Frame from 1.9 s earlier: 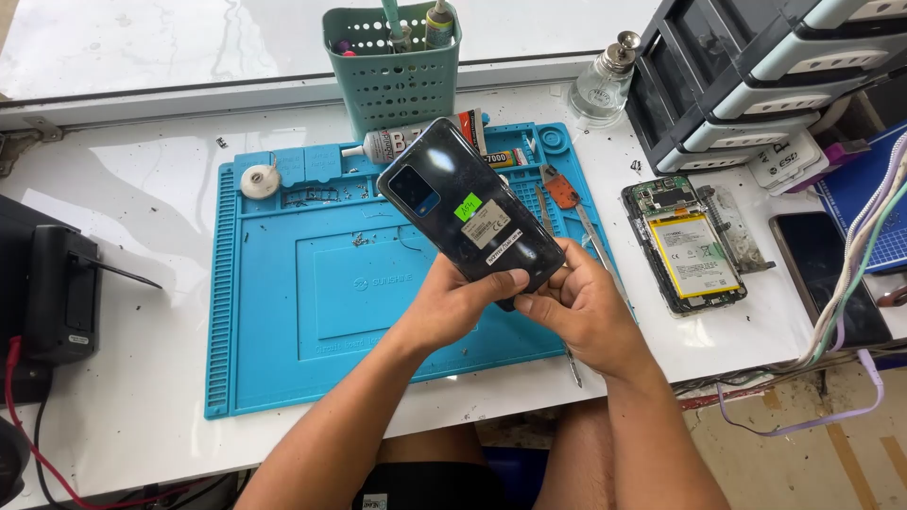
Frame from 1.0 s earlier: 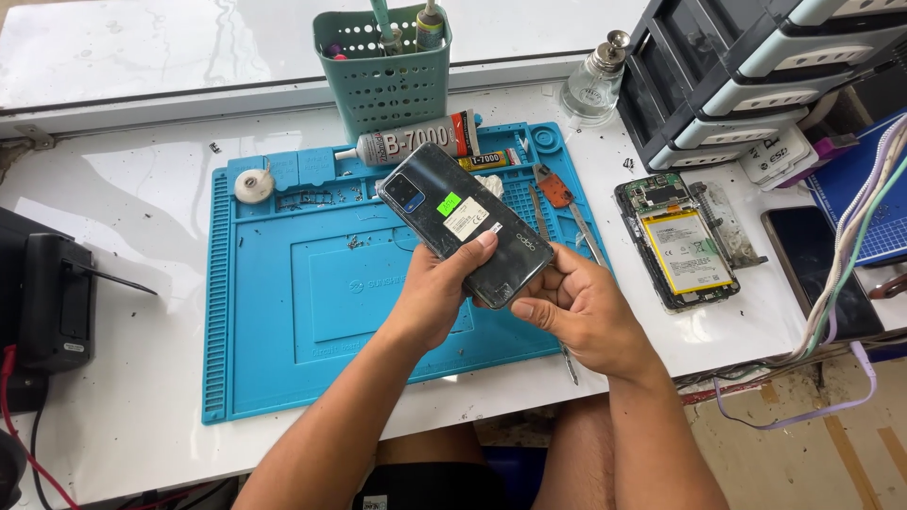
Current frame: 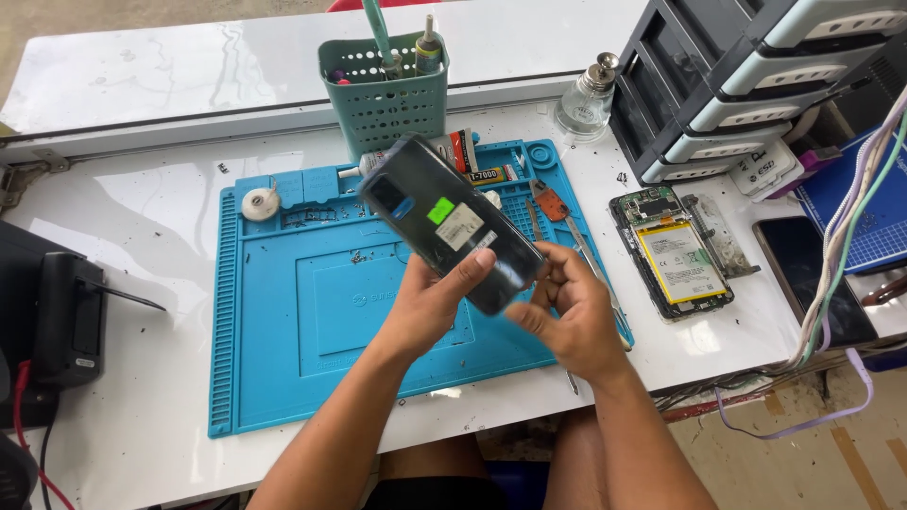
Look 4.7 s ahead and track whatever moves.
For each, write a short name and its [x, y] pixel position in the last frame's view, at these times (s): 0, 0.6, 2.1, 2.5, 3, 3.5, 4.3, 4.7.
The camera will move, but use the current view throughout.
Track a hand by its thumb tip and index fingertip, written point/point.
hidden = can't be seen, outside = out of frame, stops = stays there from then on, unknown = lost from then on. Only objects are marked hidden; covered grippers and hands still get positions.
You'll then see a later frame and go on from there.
black smartphone with cracked screen: [452, 225] [476, 254] [460, 224] [460, 228] [460, 227] [458, 227] [453, 225] [445, 216]
left hand: [492, 247]/[503, 228] [434, 229]/[435, 192] [491, 249]/[492, 231] [490, 250]/[492, 230] [491, 250]/[489, 228] [486, 250]/[486, 228] [485, 249]/[485, 228] [491, 242]/[483, 237]
right hand: [509, 308]/[527, 249] [532, 299]/[515, 289] outside [824, 150]/[825, 149] [818, 146]/[819, 144] [841, 184]/[830, 166] [832, 178]/[817, 180] [529, 259]/[523, 249]

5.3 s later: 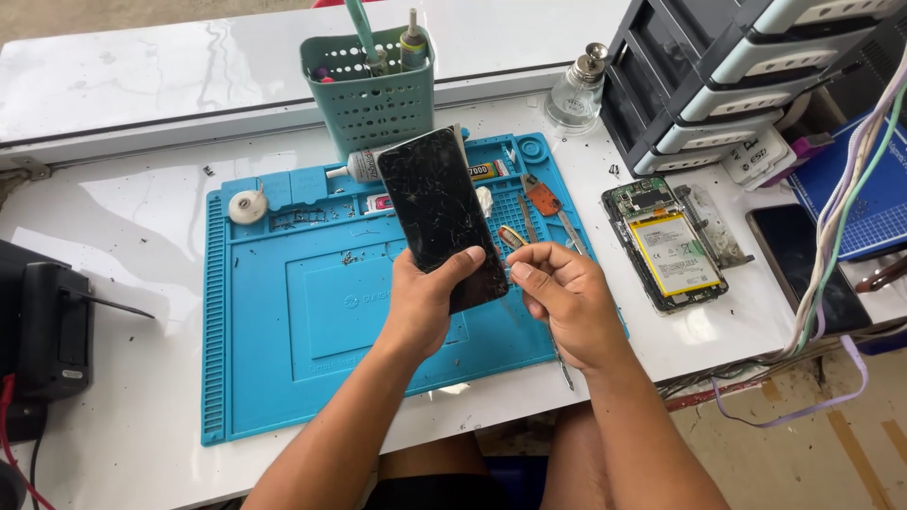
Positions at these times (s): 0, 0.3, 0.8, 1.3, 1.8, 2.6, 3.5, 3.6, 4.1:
black smartphone with cracked screen: [442, 221] [443, 224] [445, 226] [445, 226] [451, 231] [467, 237] [448, 255] stops
left hand: [483, 247]/[472, 246] [486, 246]/[474, 247] [485, 248]/[472, 248] [486, 251]/[474, 249] [484, 245]/[475, 253] [484, 244]/[489, 265] [459, 240]/[447, 235] stops
right hand: [521, 265]/[510, 261] [516, 273]/[508, 264] [504, 269]/[501, 259] [500, 272]/[501, 263] [497, 268]/[499, 259] [504, 282]/[498, 287] [669, 244]/[665, 239] [841, 191]/[848, 196] [815, 139]/[809, 132]

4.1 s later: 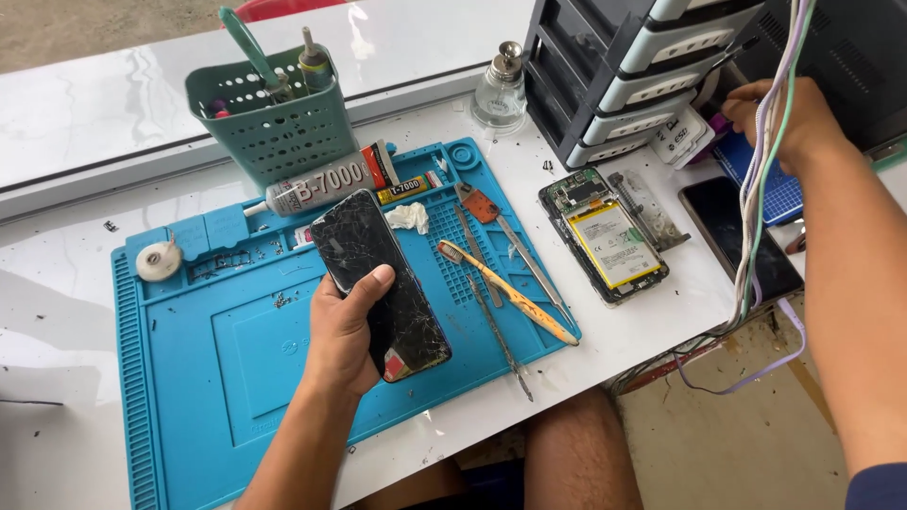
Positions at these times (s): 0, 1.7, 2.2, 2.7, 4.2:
left hand: [387, 272]/[375, 261] [388, 271]/[375, 269] [402, 274]/[386, 267] [403, 272]/[388, 263] [408, 276]/[393, 270]
right hand: [727, 116]/[720, 109] [790, 136]/[789, 140] [454, 257]/[457, 225] [444, 267]/[432, 263] [431, 273]/[423, 270]

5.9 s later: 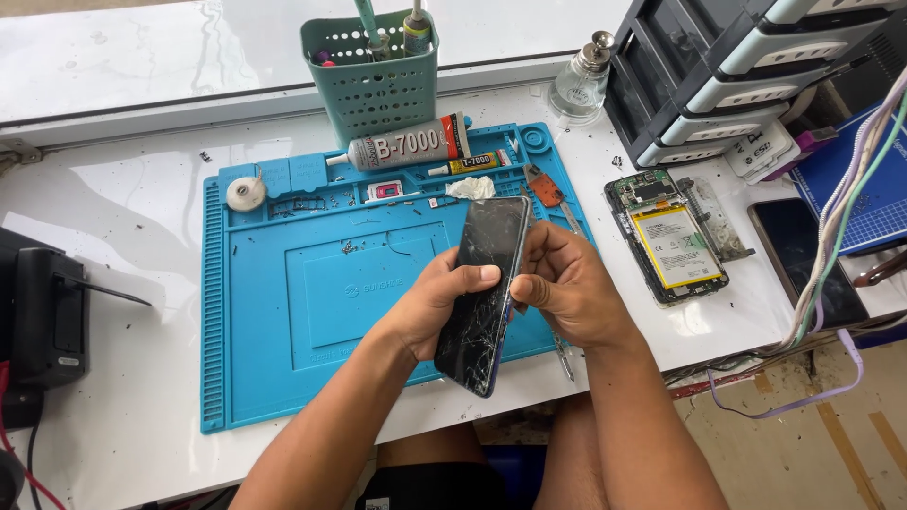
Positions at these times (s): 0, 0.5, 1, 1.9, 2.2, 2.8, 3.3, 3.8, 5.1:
black smartphone with cracked screen: [482, 295] [464, 253] [454, 283] [469, 290] [470, 291] [472, 292] [474, 298] [480, 301] [487, 315]
left hand: [505, 270]/[499, 269] [472, 231]/[467, 232] [445, 224]/[437, 221] [459, 237]/[446, 233] [462, 237]/[447, 233] [466, 240]/[450, 232] [467, 242]/[454, 233] [482, 242]/[471, 235] [500, 259]/[491, 253]
right hand: [507, 284]/[511, 266] [478, 281]/[484, 242] [539, 266]/[534, 227] [813, 128]/[808, 125] [841, 136]/[828, 132] [824, 157]/[836, 163] [898, 150]/[881, 148] [644, 197]/[639, 174] [536, 252]/[524, 248]

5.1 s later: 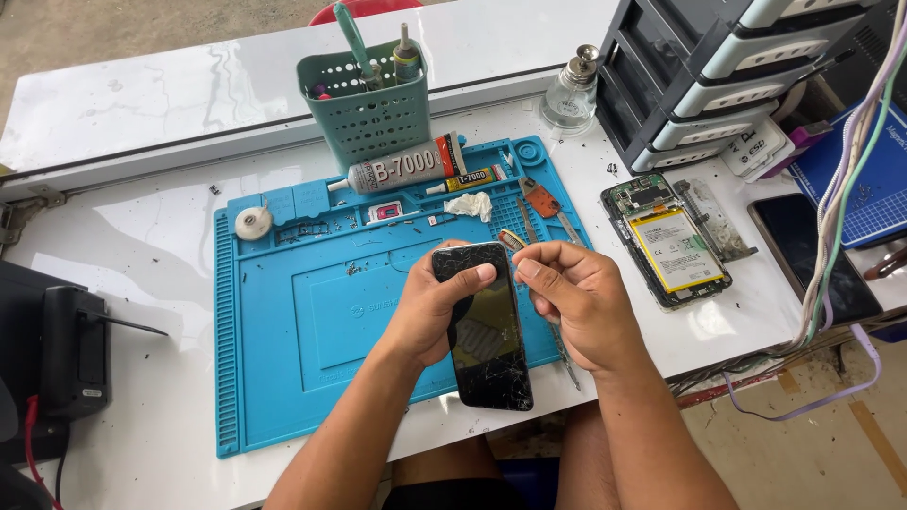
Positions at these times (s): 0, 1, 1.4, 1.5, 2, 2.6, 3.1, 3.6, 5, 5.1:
black smartphone with cracked screen: [483, 326] [484, 323] [482, 325] [482, 326] [486, 346] [478, 352] [469, 376] [477, 326] stops
left hand: [493, 270]/[485, 264] [497, 270]/[490, 262] [497, 272]/[490, 264] [496, 272]/[489, 265] [506, 284]/[498, 278] [495, 282]/[494, 280] [503, 304]/[503, 300] [476, 267]/[474, 271] [485, 266]/[467, 260] [484, 265]/[467, 259]
right hand: [527, 261]/[516, 258] [517, 256]/[515, 249] [515, 259]/[515, 249] [514, 261]/[516, 251] [516, 259]/[515, 248] [508, 294]/[506, 250] [516, 289]/[501, 276] [622, 253]/[613, 230] [831, 135]/[829, 137] [825, 142]/[829, 147]

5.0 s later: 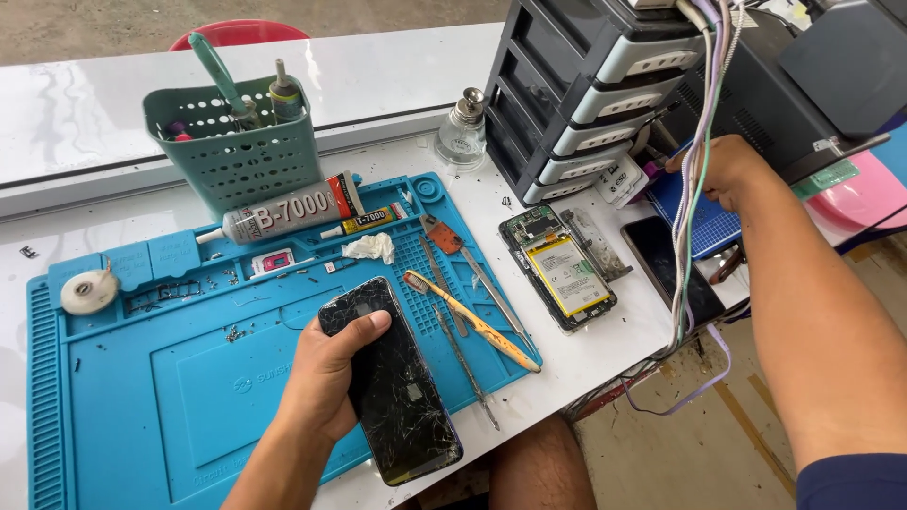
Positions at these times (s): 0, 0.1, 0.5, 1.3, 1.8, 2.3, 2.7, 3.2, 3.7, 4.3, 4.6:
right hand: [672, 168]/[671, 169] [668, 174]/[672, 177] [697, 163]/[699, 164] [435, 307]/[425, 296] [432, 319]/[421, 317] [419, 321]/[414, 314] [414, 323]/[410, 316] [414, 321]/[410, 315] [414, 321]/[411, 312] [409, 343]/[403, 313] [412, 348]/[409, 318]

